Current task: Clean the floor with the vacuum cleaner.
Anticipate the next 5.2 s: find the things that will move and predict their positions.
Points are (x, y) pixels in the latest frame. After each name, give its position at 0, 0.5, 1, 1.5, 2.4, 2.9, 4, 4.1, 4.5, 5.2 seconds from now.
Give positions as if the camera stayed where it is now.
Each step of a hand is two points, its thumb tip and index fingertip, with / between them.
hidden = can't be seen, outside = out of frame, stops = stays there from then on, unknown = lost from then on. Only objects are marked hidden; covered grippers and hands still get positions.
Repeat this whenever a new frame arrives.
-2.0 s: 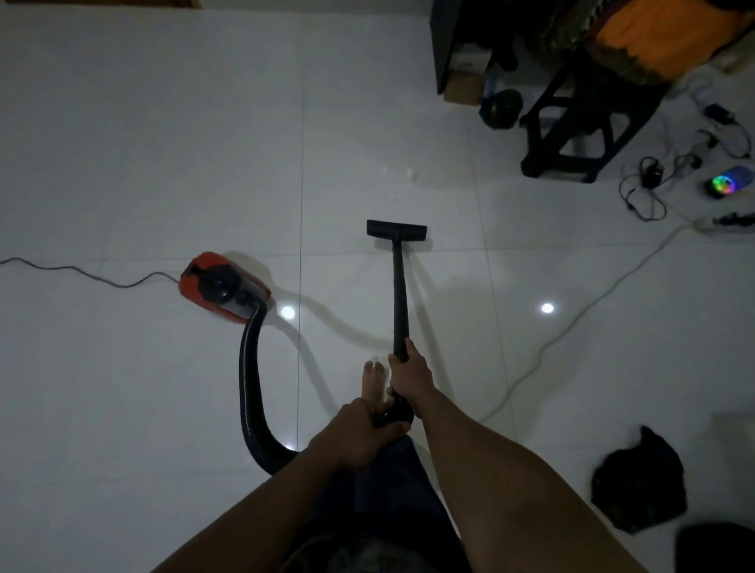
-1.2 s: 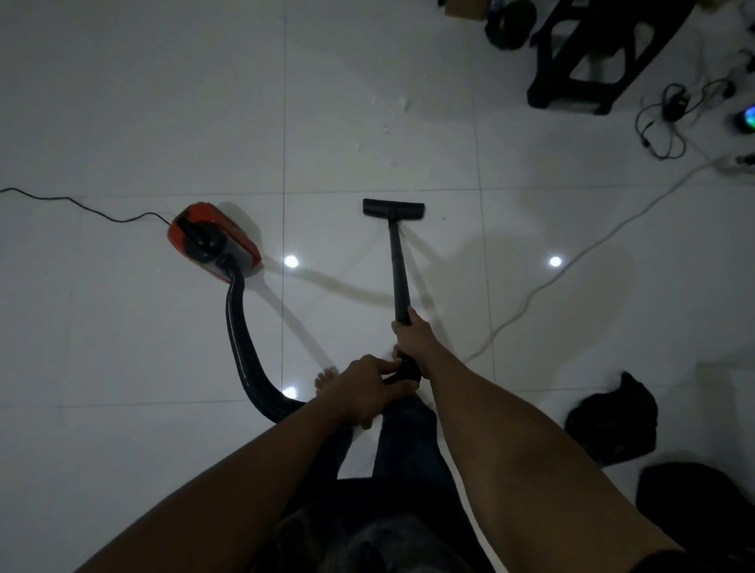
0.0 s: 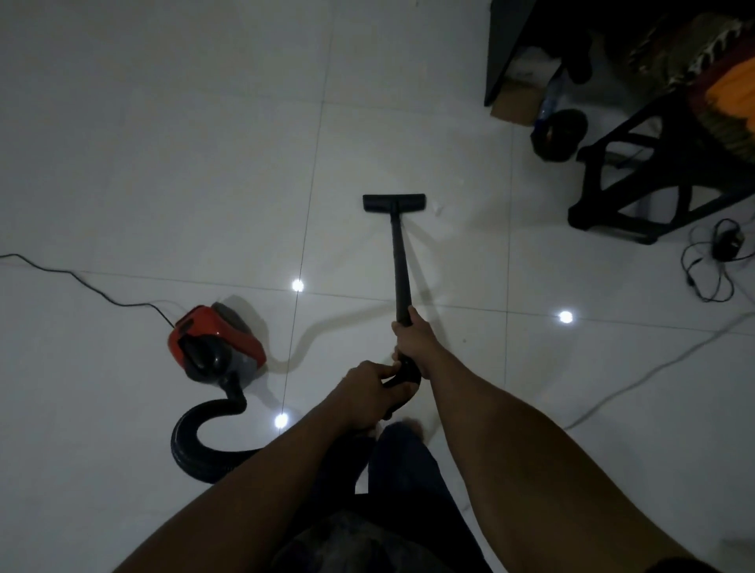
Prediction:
black vacuum tube with floor nozzle: (401, 272) (406, 169) (401, 62) outside outside outside outside outside (382, 81) (375, 374)
black ribbed vacuum hose: (186, 451) (227, 309) hidden hidden hidden hidden hidden hidden (233, 211) (201, 487)
left hand: (412, 379)/(406, 366) (410, 251)/(401, 247) (408, 122)/(402, 122) (386, 29)/(382, 46) outside outside (340, 30)/(342, 29) (346, 50)/(347, 46) (378, 190)/(377, 181) (341, 534)/(346, 479)
right hand: (394, 323)/(410, 304) (396, 222)/(410, 214) (395, 126)/(410, 122) (386, 39)/(401, 45) outside outside (343, 27)/(363, 23) (349, 43)/(369, 39) (373, 154)/(392, 141) (359, 415)/(384, 391)

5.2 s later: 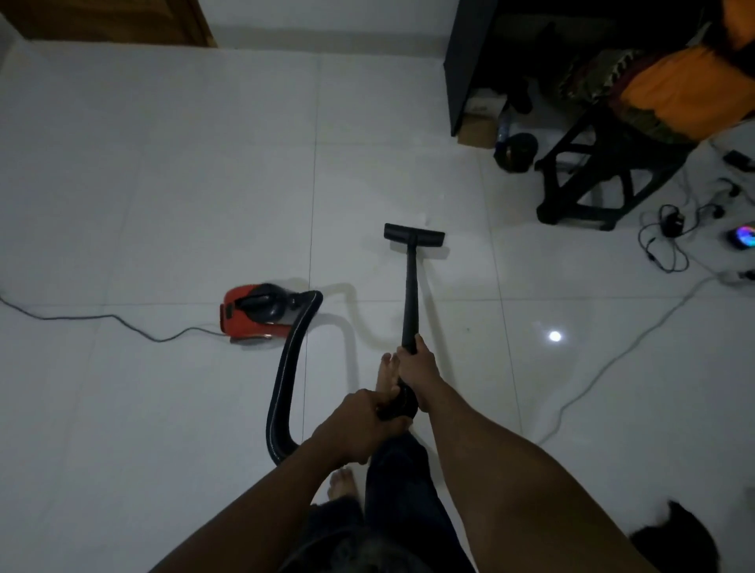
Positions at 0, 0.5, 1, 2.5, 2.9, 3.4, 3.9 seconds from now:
black vacuum tube with floor nozzle: (412, 301) (439, 442) (471, 397) (476, 133) (470, 69) (456, 14) outside
black ribbed vacuum hose: (281, 396) (257, 549) (305, 496) (365, 197) hidden hidden hidden
left hand: (409, 417)/(401, 385) outside (488, 532)/(479, 506) (497, 172)/(487, 179) (495, 92)/(489, 101) (471, 29)/(467, 40) outside/(458, 3)
right hand: (400, 348)/(416, 332) (419, 470)/(431, 455) (456, 438)/(458, 423) (466, 175)/(474, 174) (464, 111)/(470, 112) (450, 53)/(456, 58) (448, 17)/(453, 23)

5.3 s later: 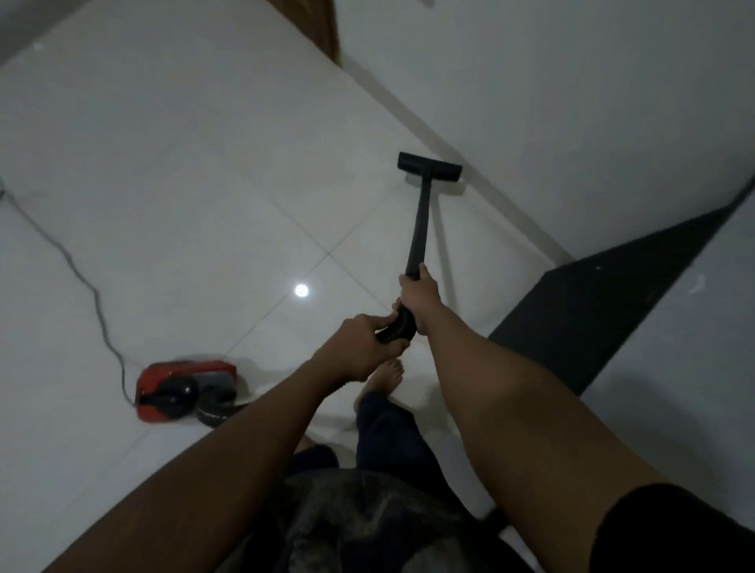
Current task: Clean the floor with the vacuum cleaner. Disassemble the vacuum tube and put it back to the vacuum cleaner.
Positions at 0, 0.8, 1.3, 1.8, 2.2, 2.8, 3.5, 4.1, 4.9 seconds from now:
black vacuum tube with floor nozzle: (420, 234) (28, 375) outside outside outside outside (71, 330) (4, 334) (65, 329)
black ribbed vacuum hose: (217, 410) (19, 467) outside outside outside outside outside outside (24, 346)
left hand: (405, 340)/(401, 311) (37, 485)/(37, 444) outside outside outside outside (61, 402)/(59, 398) (53, 393)/(47, 384) (120, 403)/(110, 398)
right hand: (402, 278)/(421, 264) (84, 379)/(95, 371) outside outside outside outside (100, 376)/(116, 369) (96, 405)/(102, 371) (94, 389)/(102, 362)

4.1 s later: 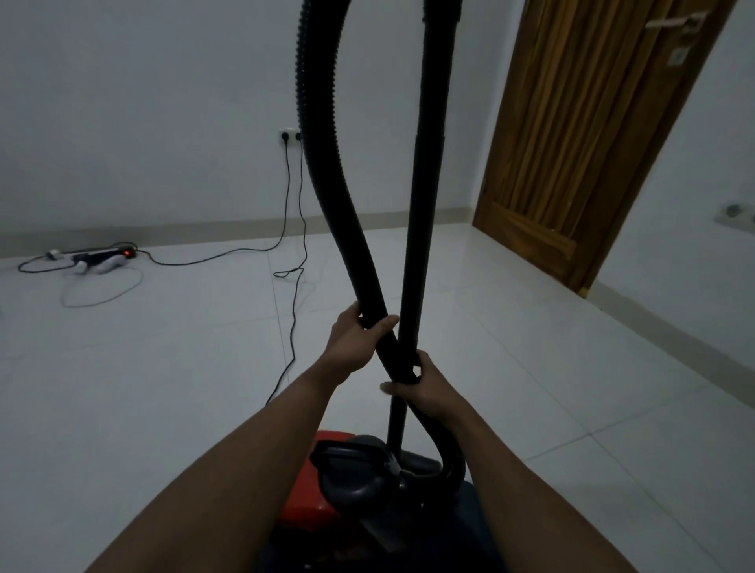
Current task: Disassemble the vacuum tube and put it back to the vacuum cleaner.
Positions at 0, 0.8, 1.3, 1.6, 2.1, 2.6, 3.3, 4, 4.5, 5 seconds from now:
black vacuum tube with floor nozzle: (420, 230) (439, 271) (435, 280) (432, 285) (435, 276) (437, 273) (434, 284) (435, 280) (428, 283) (435, 290)
black ribbed vacuum hose: (339, 213) (381, 273) (385, 280) (383, 284) (379, 274) (381, 270) (384, 285) (380, 281) (382, 285) (403, 291)
left hand: (396, 315)/(385, 309) (350, 433)/(313, 434) (352, 429)/(315, 440) (352, 432)/(300, 423) (379, 441)/(362, 403) (383, 455)/(369, 429) (383, 453)/(362, 440) (383, 452)/(363, 438) (385, 451)/(368, 435) (388, 442)/(379, 432)
right hand: (382, 383)/(399, 356) (383, 368)/(404, 347) (383, 364)/(404, 344) (382, 364)/(405, 343) (381, 364)/(404, 345) (383, 363)/(406, 344) (383, 364)/(407, 345) (383, 363)/(407, 345) (383, 357)/(406, 338) (393, 345)/(414, 326)

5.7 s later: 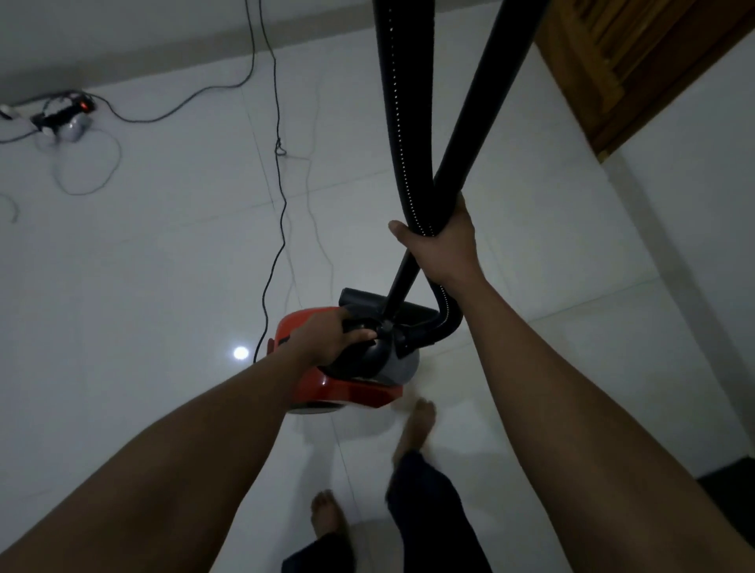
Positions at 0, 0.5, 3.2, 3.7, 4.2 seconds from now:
red canister vacuum cleaner: (342, 360) (437, 156) hidden outside outside
black vacuum tube with floor nozzle: (462, 154) outside outside outside outside
black ribbed vacuum hose: (410, 154) outside outside outside outside
left hand: (374, 332)/(366, 319) (468, 112)/(448, 118) unknown
right hand: (395, 225)/(428, 195) outside outside outside outside

